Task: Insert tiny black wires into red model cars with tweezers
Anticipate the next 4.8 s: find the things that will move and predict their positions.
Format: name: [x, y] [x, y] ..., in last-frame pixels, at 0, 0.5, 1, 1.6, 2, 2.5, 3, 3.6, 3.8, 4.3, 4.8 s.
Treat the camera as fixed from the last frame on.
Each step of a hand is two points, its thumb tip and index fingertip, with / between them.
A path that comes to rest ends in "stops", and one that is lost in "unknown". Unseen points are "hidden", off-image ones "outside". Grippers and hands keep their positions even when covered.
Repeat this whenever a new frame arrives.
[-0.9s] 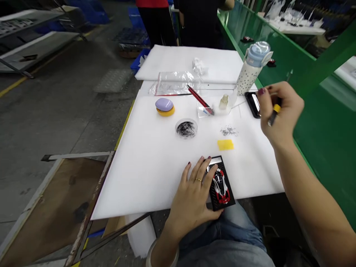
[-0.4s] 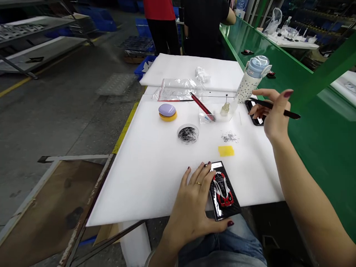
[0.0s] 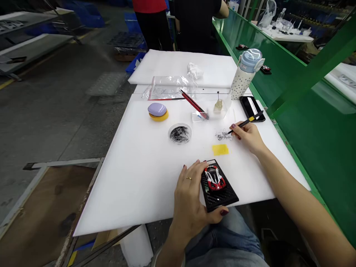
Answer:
thin black pointed tool with yellow tape: [246, 122] [239, 128] [238, 128] [245, 148] [249, 149] [250, 147] [257, 160] [244, 172] stops
left hand: [229, 211]/[209, 166] [229, 215]/[209, 167] [229, 216]/[208, 167] [234, 215]/[214, 164] [233, 216]/[212, 165] [233, 217]/[211, 166] [234, 220]/[211, 168] stops
right hand: [231, 123]/[233, 128] [225, 129]/[234, 133] [227, 130]/[235, 132] [225, 155]/[233, 158] [228, 152]/[234, 155] [229, 146]/[234, 151] [240, 156]/[246, 162] [233, 170]/[237, 177] stops

